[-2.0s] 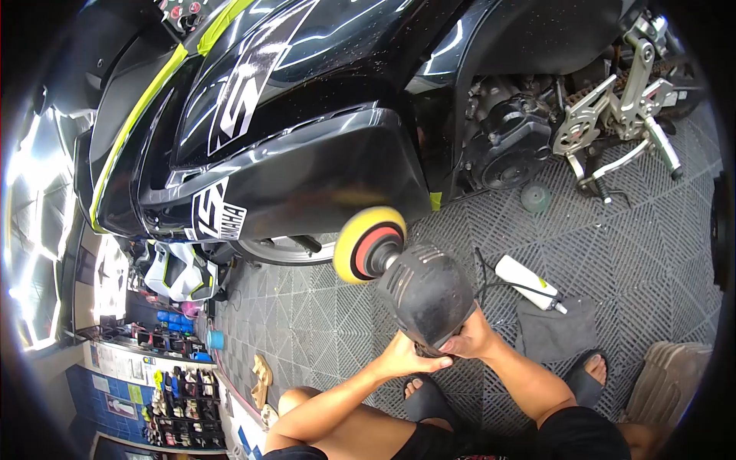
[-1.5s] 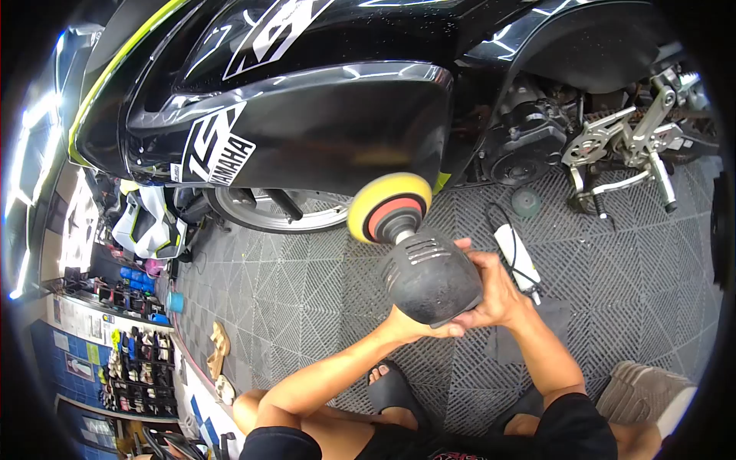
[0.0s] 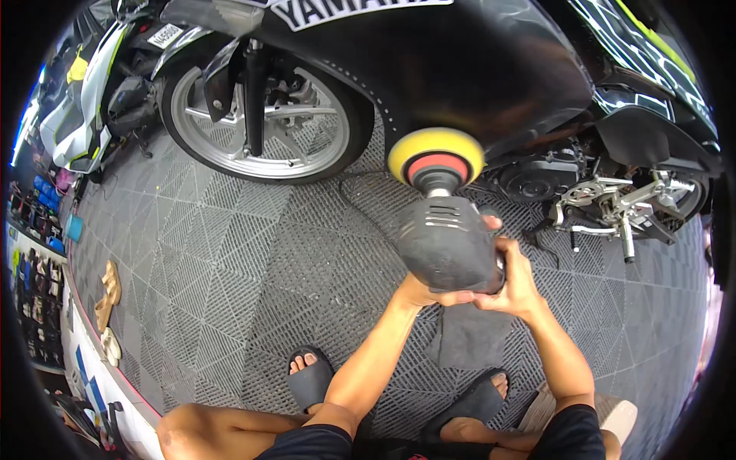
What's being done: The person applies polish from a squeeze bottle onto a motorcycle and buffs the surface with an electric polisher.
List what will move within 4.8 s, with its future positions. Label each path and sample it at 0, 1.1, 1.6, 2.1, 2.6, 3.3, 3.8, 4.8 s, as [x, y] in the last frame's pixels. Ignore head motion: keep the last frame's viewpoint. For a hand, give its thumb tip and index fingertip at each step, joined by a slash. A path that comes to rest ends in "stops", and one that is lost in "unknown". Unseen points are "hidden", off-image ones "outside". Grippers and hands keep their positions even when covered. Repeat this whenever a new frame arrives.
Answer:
black electric polisher with yellow pad: [446, 232] [416, 227] [436, 228] [473, 233] [475, 229] [472, 232] [421, 225] [399, 230]
left hand: [472, 303]/[473, 212] [435, 251]/[435, 219] [473, 267]/[455, 212] [514, 284]/[491, 214] [533, 277]/[502, 220] [519, 282]/[496, 214] [449, 259]/[443, 211] [416, 248]/[416, 227]
right hand: [470, 298]/[492, 244] [453, 265]/[467, 226] [471, 271]/[485, 225] [493, 273]/[508, 216] [508, 279]/[522, 218] [501, 269]/[515, 217] [461, 254]/[472, 218] [430, 270]/[444, 235]

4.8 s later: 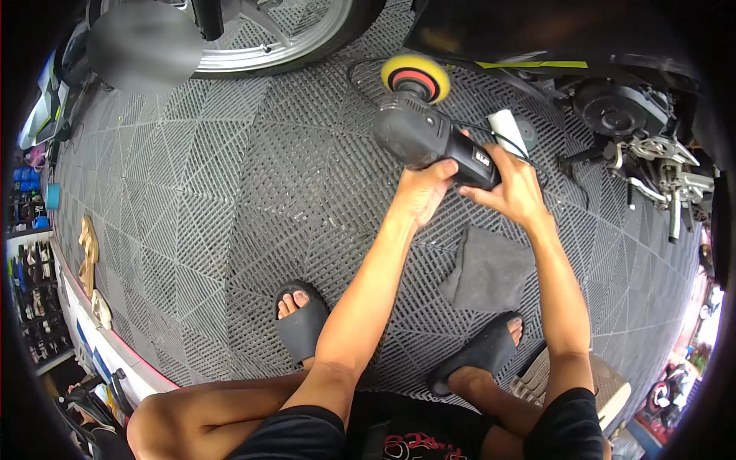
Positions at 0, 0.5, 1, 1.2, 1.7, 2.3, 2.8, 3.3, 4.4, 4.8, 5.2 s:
black electric polisher with yellow pad: [425, 132] [395, 118] [402, 115] [418, 118] [423, 116] [431, 120] [414, 117] [447, 127] [501, 142] [524, 145] [480, 133]
left hand: [456, 163]/[451, 130] [405, 144]/[420, 117] [417, 152]/[435, 115] [438, 167]/[450, 117] [449, 166]/[461, 118] [476, 174]/[470, 111] [448, 152]/[443, 112] [491, 175]/[479, 115] [575, 212]/[545, 122] [592, 232]/[575, 127] [549, 193]/[516, 121]
right hand: [466, 193]/[487, 147] [424, 185]/[455, 146] [435, 186]/[470, 143] [449, 191]/[485, 144] [458, 190]/[493, 141] [475, 180]/[499, 132] [461, 169]/[478, 123] [491, 178]/[509, 128] [538, 195]/[561, 137] [556, 196]/[583, 143] [523, 191]/[539, 134]

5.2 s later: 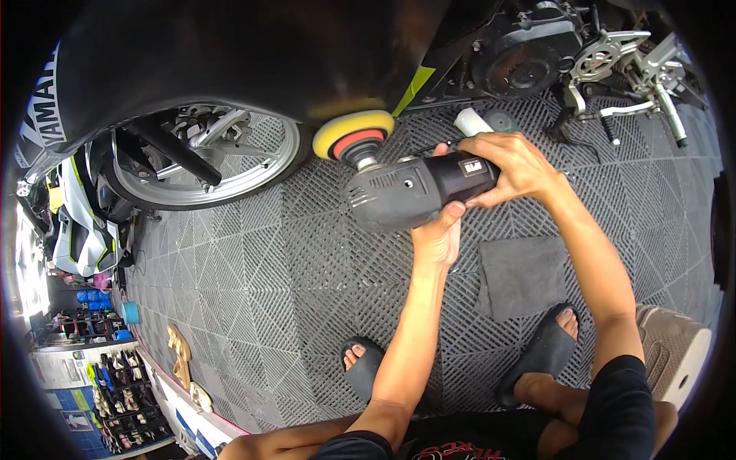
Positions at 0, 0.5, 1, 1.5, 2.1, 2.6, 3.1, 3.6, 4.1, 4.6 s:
black electric polisher with yellow pad: [398, 184] [425, 186] [373, 239] [352, 261] [359, 209] [345, 201] [367, 231] [349, 198] [352, 197] [358, 196]
left hand: [465, 207]/[424, 154] [540, 209]/[469, 132] [452, 275]/[401, 223] [361, 345]/[333, 268] [342, 283]/[316, 242] [317, 266]/[300, 222] [350, 298]/[325, 257] [330, 268]/[307, 231] [327, 263]/[308, 223] [330, 261]/[315, 218]
right hand: [476, 203]/[463, 145] [509, 194]/[499, 125] [422, 280]/[413, 221] [359, 328]/[346, 273] [343, 240]/[342, 222] [326, 228]/[331, 205] [359, 254]/[366, 235] [346, 212]/[344, 204] [340, 213]/[346, 200] [342, 212]/[360, 195]

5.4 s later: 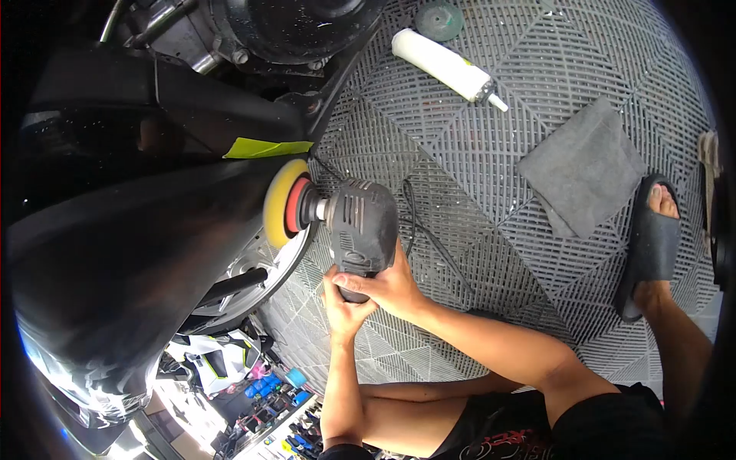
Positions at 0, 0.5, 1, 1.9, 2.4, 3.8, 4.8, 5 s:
black electric polisher with yellow pad: [350, 227] [326, 261] [328, 267] [327, 354] [270, 363] [220, 384] [184, 404] [211, 382]
left hand: [381, 292]/[337, 265] [366, 314]/[322, 290] [370, 307]/[336, 285] [323, 333]/[323, 304] [310, 429]/[272, 414] [275, 444]/[215, 429] outside/[171, 457] outside/[178, 436]
right hand: [337, 284]/[363, 224] [308, 350]/[345, 260] [316, 350]/[349, 265] [391, 396]/[310, 374] [364, 404]/[277, 388] [297, 441]/[214, 434] outside/[174, 448] outside/[189, 417]

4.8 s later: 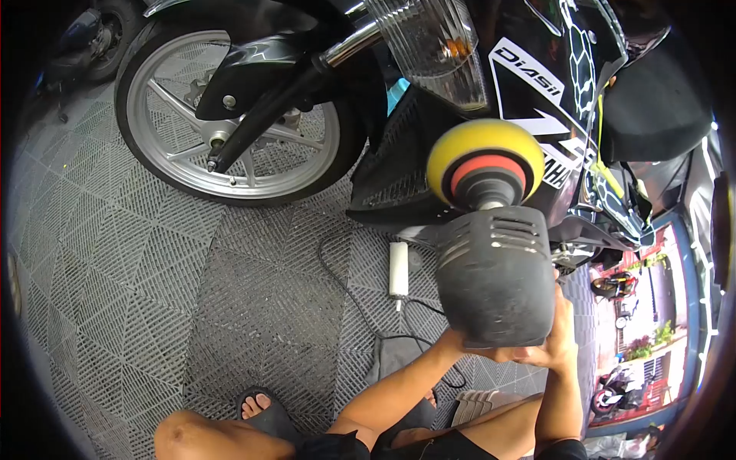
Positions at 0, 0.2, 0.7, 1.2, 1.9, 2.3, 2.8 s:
black electric polisher with yellow pad: [492, 255] [473, 267] [420, 277] [400, 273] [428, 268] [413, 242] [427, 265]
left hand: [511, 367]/[537, 272] [496, 359]/[519, 271] [450, 341]/[464, 284] [415, 331]/[443, 290] [436, 352]/[473, 284] [419, 345]/[492, 264] [437, 350]/[490, 278]
right hand: [497, 361]/[527, 278] [483, 351]/[509, 281] [440, 347]/[461, 289] [411, 350]/[446, 296] [429, 366]/[480, 300] [426, 352]/[486, 273] [441, 363]/[493, 294]

